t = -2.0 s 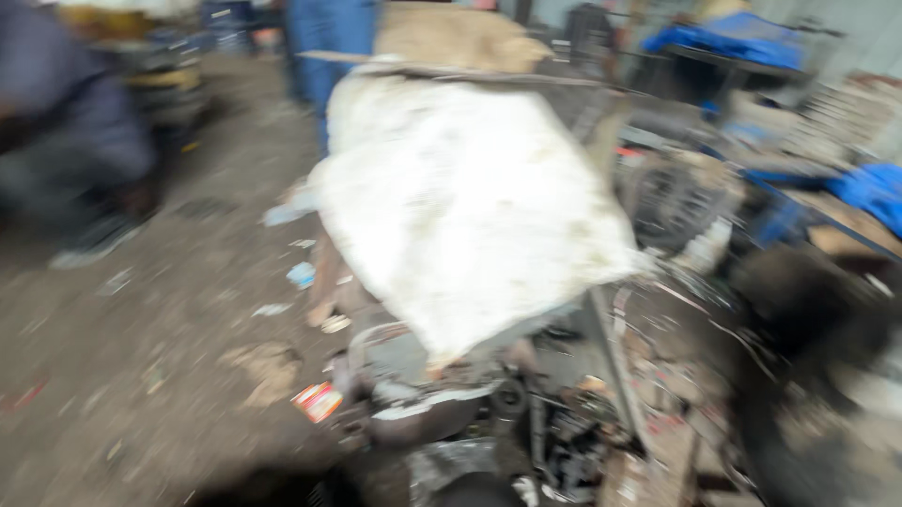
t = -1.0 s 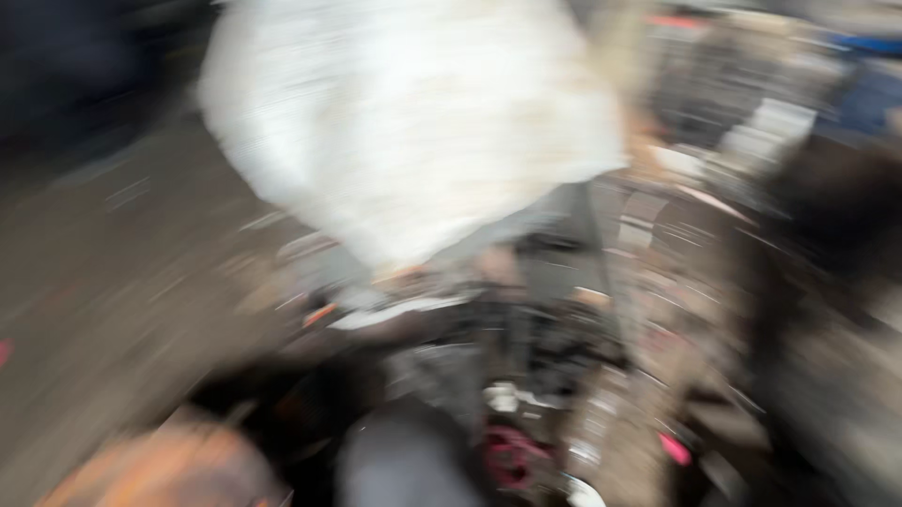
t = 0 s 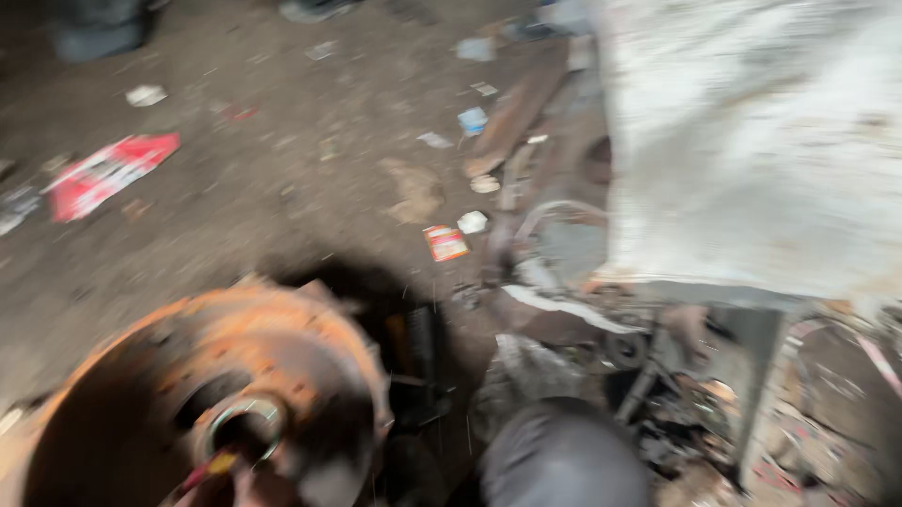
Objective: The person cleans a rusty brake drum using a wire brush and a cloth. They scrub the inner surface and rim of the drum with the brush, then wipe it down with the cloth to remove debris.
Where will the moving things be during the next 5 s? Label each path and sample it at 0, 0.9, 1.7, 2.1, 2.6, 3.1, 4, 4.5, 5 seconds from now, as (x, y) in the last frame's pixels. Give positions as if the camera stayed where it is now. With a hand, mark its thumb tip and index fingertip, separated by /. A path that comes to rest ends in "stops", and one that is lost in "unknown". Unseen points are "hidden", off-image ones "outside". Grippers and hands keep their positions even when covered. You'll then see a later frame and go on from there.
yellow and pink cloth: (216, 466) (299, 361) (326, 435) (311, 357) (298, 348) (130, 425) (193, 403) (301, 471) outside
left hand: (265, 447)/(285, 449) outside outside outside outside outside outside outside outside
right hand: (256, 484)/(255, 466) (277, 362)/(292, 355) (274, 427)/(285, 414) (299, 376)/(306, 361) (289, 373)/(301, 351) (135, 476)/(132, 465) (234, 393)/(224, 382) (294, 455)/(296, 449) outside

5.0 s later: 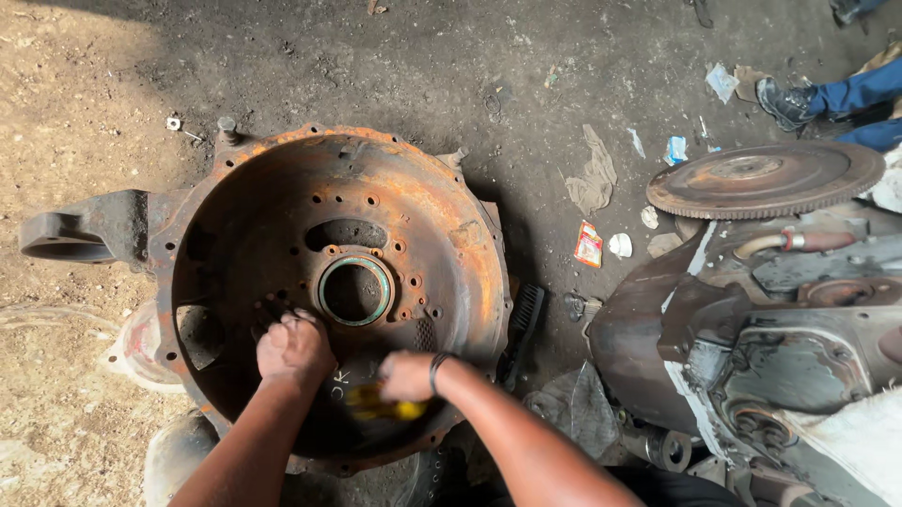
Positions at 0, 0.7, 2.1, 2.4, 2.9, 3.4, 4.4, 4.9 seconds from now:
yellow and pink cloth: (388, 404) (560, 299) (540, 330) stops
wire brush: (523, 324) hidden (390, 235) (312, 302) (290, 216) (332, 205) (263, 283) (232, 283)
left hand: (320, 347)/(291, 312) (252, 287)/(227, 263) (176, 276)/(171, 311) (175, 257)/(144, 284) (173, 257)/(152, 285) (174, 256)/(154, 286) (181, 252)/(168, 279) (179, 251)/(171, 283)
right hand: (390, 394)/(395, 388) (575, 286)/(577, 282) (438, 290)/(438, 274) (366, 349)/(341, 313) (305, 283)/(301, 242) (327, 255)/(334, 226) (260, 292)/(268, 268) (289, 259)/(278, 276)

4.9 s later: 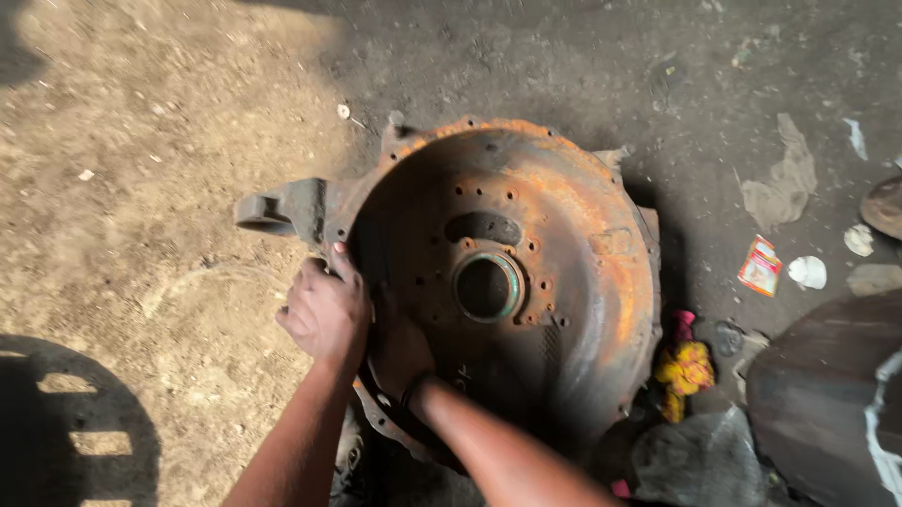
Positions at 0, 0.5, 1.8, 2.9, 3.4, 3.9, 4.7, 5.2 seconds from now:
wire brush: (372, 272) (394, 281) hidden (417, 244) (394, 300) (417, 301) (407, 307) (400, 291)
right hand: (426, 258)/(413, 272) (397, 308)/(405, 271) (398, 308)/(400, 280) (451, 301)/(434, 264) (425, 321)/(425, 314) (465, 319)/(448, 296) (447, 308)/(454, 307) (460, 314)/(431, 294)

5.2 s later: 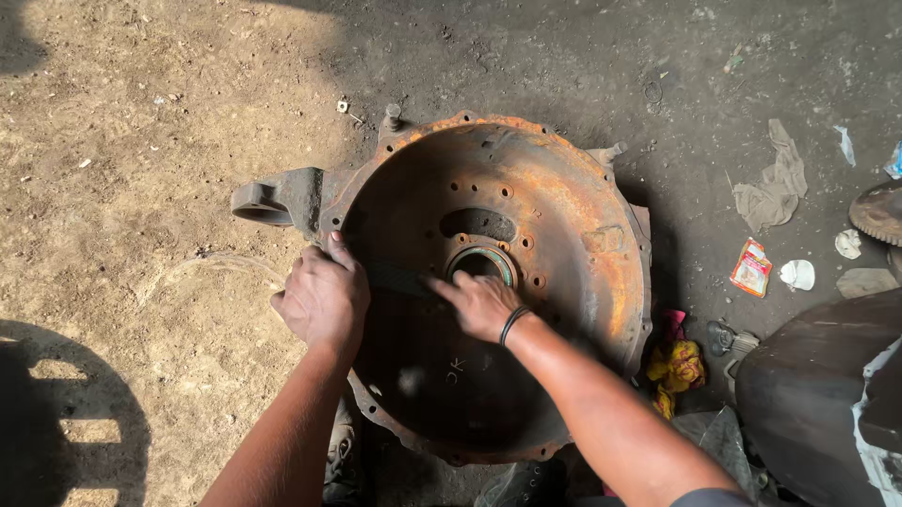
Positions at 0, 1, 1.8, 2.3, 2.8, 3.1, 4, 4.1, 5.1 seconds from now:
wire brush: (400, 280) (421, 220) (562, 225) (568, 238) (583, 248) (557, 218) (544, 199) (542, 201) (522, 178)
right hand: (459, 305)/(430, 284) (454, 266)/(450, 223) (537, 260)/(551, 237) (552, 288)/(568, 254) (567, 295)/(579, 257) (557, 274)/(560, 237) (576, 259)/(553, 223) (578, 259)/(553, 221) (579, 231)/(541, 201)

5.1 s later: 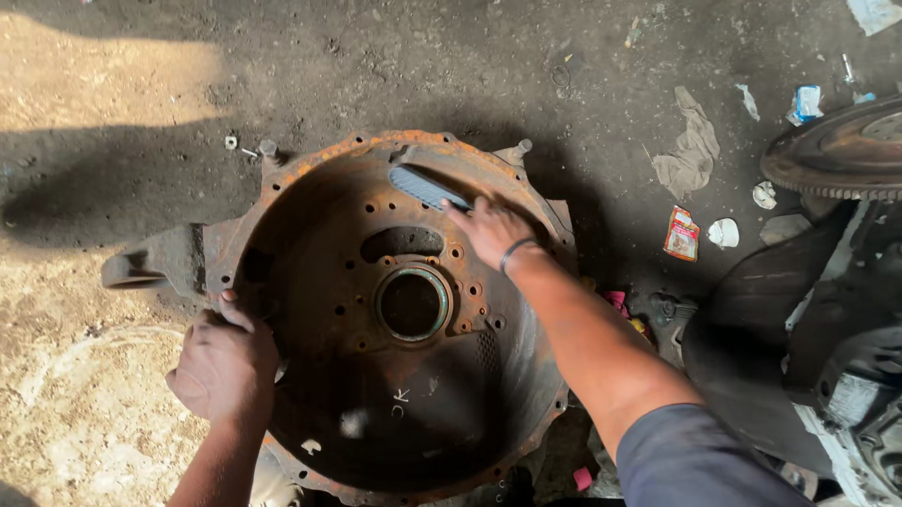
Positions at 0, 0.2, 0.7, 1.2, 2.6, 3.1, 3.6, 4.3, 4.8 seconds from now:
wire brush: (428, 189) (439, 215) (477, 231) (464, 225) (369, 219) (350, 229) (355, 227) (341, 246) (320, 260)
right hand: (495, 232)/(453, 208) (482, 249)/(458, 223) (496, 250)/(508, 260) (492, 257)/(498, 260) (413, 239)/(422, 244) (375, 248)/(386, 263) (376, 254)/(386, 269) (374, 260)/(382, 264) (338, 270)/(354, 284)

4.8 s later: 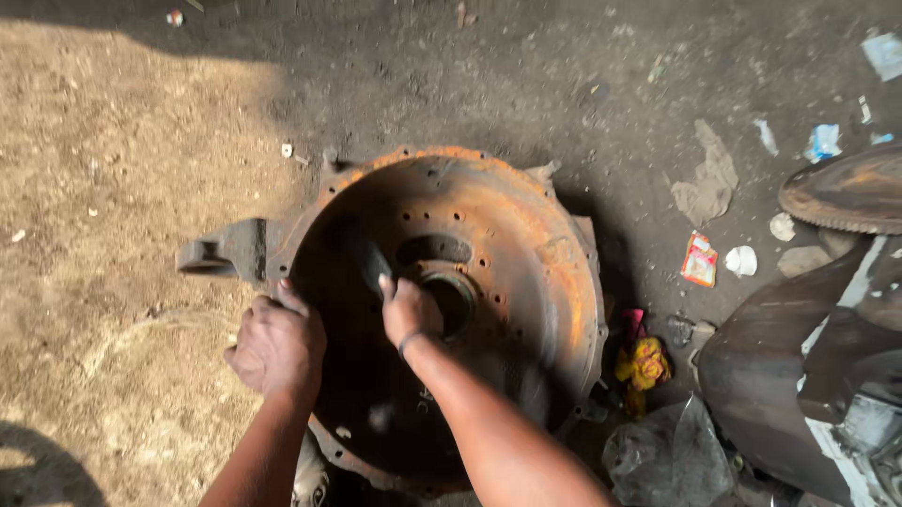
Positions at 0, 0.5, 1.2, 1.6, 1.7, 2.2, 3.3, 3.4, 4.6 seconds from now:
wire brush: (371, 262) (394, 244) (505, 241) (431, 241) (494, 246) (510, 244) (489, 243) (400, 255) (406, 249)
right hand: (387, 271)/(398, 287) (416, 289)/(408, 253) (483, 284)/(493, 244) (442, 302)/(436, 254) (473, 287)/(485, 244) (481, 285)/(494, 259) (459, 289)/(470, 257) (404, 299)/(407, 281) (428, 293)/(421, 271)

